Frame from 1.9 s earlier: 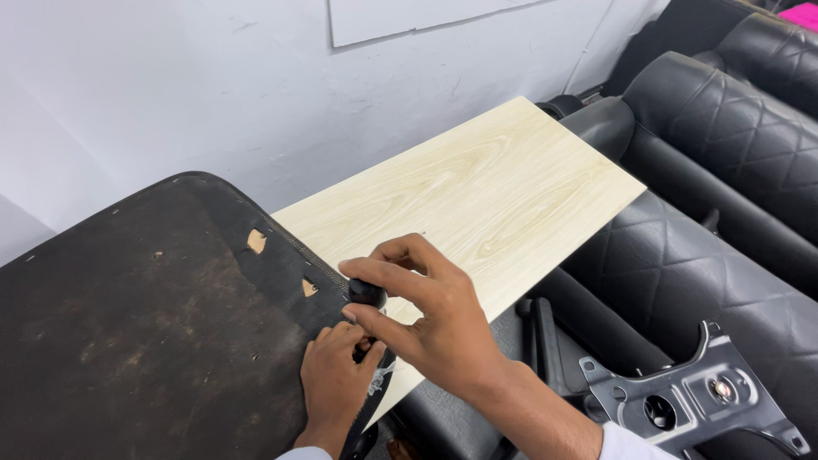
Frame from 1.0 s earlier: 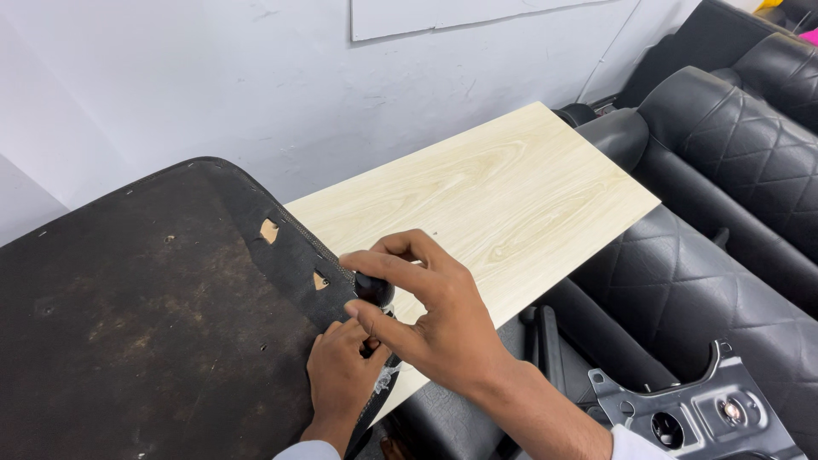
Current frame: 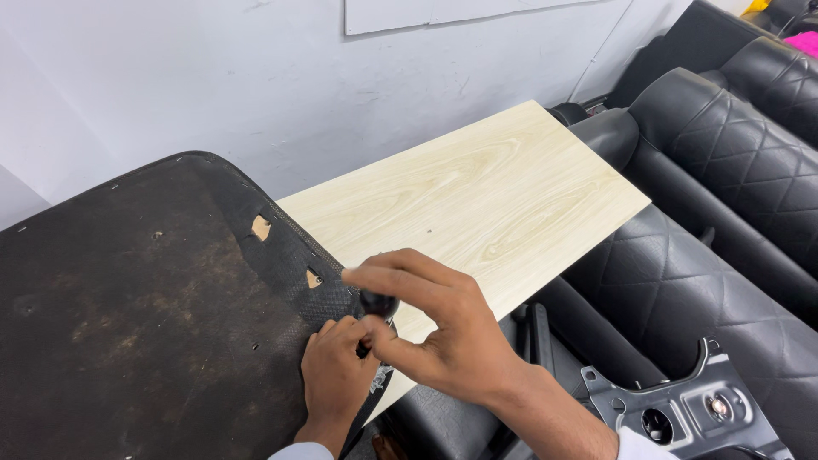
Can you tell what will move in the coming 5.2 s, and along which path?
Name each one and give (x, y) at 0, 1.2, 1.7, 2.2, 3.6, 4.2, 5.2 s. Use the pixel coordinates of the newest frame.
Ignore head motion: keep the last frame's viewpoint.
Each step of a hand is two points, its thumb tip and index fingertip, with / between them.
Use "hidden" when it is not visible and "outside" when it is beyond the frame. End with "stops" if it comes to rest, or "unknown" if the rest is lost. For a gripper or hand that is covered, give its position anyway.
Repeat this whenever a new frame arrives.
black-handled screwdriver: (378, 307) (377, 304) (389, 289) (376, 298) (371, 297) (377, 292) (378, 276)
right hand: (375, 324)/(349, 281) (371, 322)/(349, 266) (384, 306)/(369, 248) (358, 314)/(345, 267) (367, 316)/(351, 261) (360, 313)/(356, 253) (363, 288)/(357, 232)

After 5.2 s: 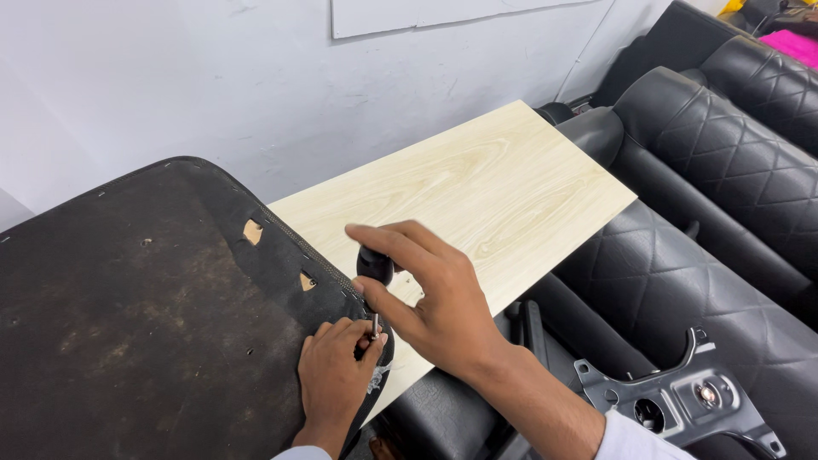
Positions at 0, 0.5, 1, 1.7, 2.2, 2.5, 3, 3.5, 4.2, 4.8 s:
black-handled screwdriver: (373, 273) (371, 280) (369, 276) (371, 290) (359, 288) (357, 287) (337, 312) (340, 298) (323, 304) (329, 304)
left hand: (385, 341)/(374, 336) (383, 343)/(374, 339) (386, 342)/(375, 335) (383, 345)/(368, 342) stops
right hand: (359, 286)/(351, 230) (361, 298)/(345, 237) (359, 288)/(338, 230) (356, 308)/(342, 255) (354, 310)/(331, 259) (351, 302)/(320, 260) (326, 329)/(301, 284) (335, 300)/(313, 263) (317, 294)/(290, 253) (320, 288)/(292, 257)

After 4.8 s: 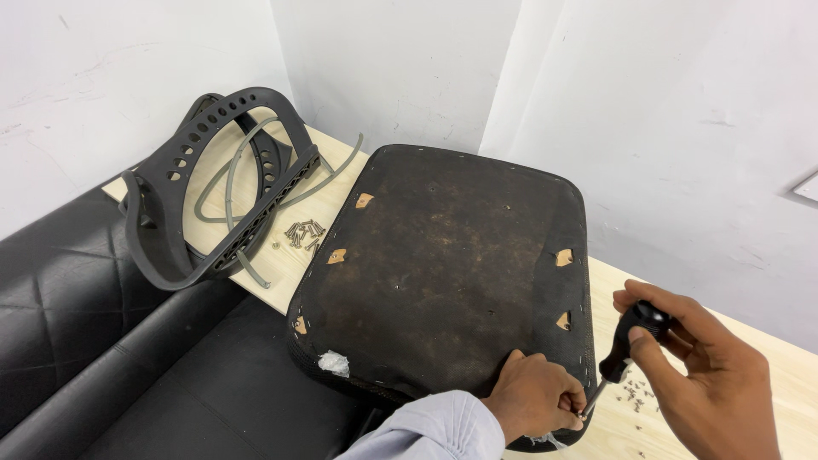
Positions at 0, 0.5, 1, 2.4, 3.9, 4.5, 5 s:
black-handled screwdriver: (625, 345) (636, 357) (647, 351) (653, 340) (649, 342) (663, 341) (664, 340)
right hand: (634, 329)/(634, 293) (627, 346)/(640, 312) (643, 346)/(660, 307) (639, 339)/(672, 298) (619, 332)/(650, 301) (647, 330)/(679, 296) (649, 331)/(680, 291)

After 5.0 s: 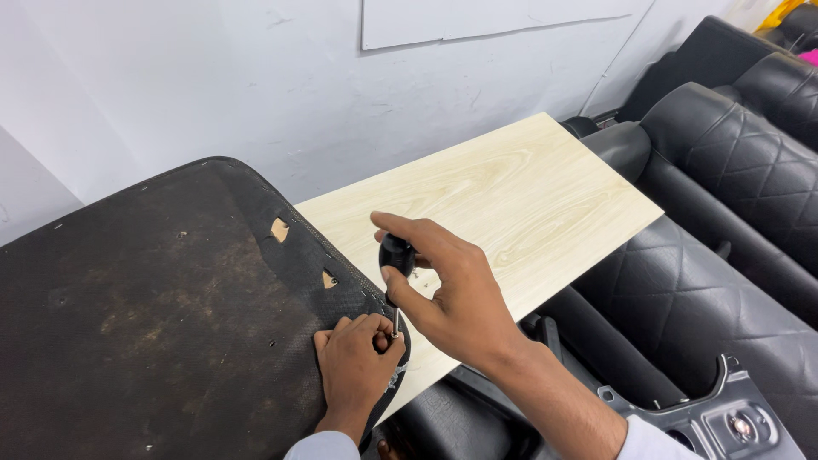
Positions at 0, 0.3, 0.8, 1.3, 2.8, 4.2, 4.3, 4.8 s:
black-handled screwdriver: (396, 267) (386, 280) (383, 271) (384, 263) (393, 267) (379, 266) stops
right hand: (383, 271)/(372, 219) (364, 299)/(355, 246) (367, 284)/(360, 232) (375, 273)/(362, 217) (393, 262)/(379, 213) (370, 269)/(356, 227) (372, 272)/(357, 232) (373, 282)/(351, 239)

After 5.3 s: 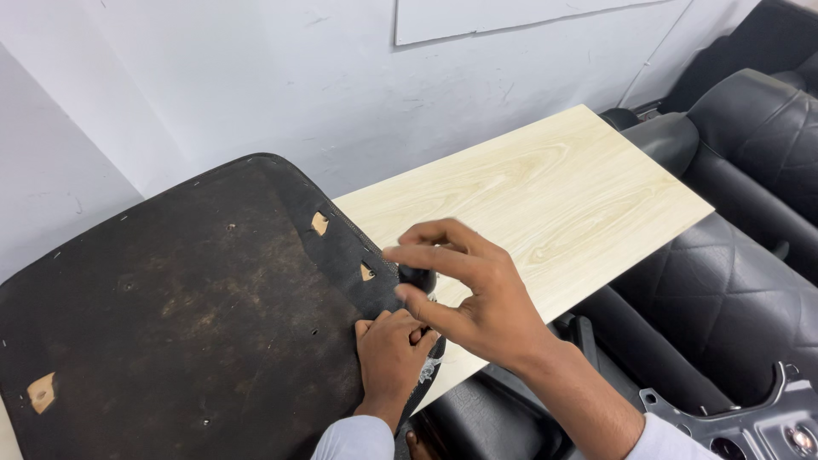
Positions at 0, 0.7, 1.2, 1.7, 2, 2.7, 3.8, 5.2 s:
black-handled screwdriver: (418, 280) (430, 276) (438, 272) (434, 263) (431, 264) (426, 268) (428, 272) (428, 279)
left hand: (438, 335)/(428, 338) (442, 336)/(435, 330) (450, 334)/(442, 327) (443, 326)/(432, 322) (444, 325)/(432, 320) (445, 326)/(434, 320) (443, 331)/(432, 327) (444, 325)/(432, 328)
right hand: (401, 296)/(389, 256) (418, 286)/(401, 249) (428, 271)/(414, 226) (434, 262)/(416, 228) (423, 266)/(399, 236) (424, 265)/(394, 236) (424, 268)/(402, 232) (435, 267)/(405, 237)

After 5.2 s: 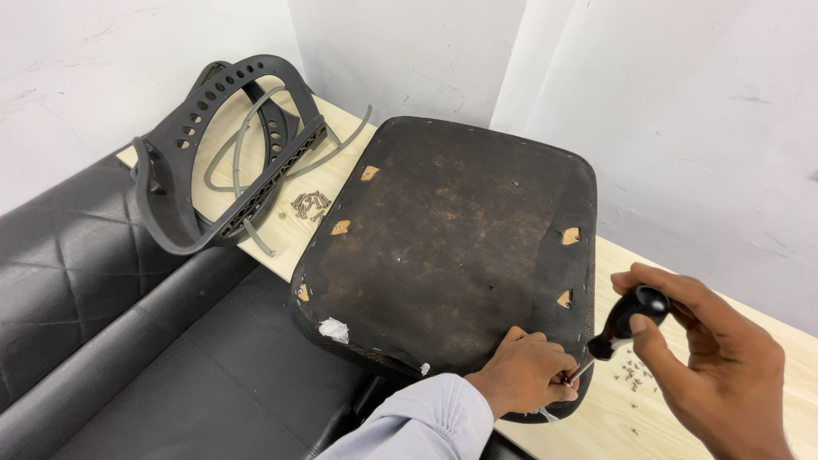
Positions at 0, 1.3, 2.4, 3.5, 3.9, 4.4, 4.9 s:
black-handled screwdriver: (619, 327) (626, 322) (635, 328) (636, 318) (645, 318) (644, 322) (643, 326)
right hand: (636, 326)/(638, 280) (641, 320)/(646, 274) (648, 323)/(659, 274) (632, 309)/(647, 265) (652, 312)/(667, 265) (651, 313)/(661, 274) (641, 319)/(658, 281)

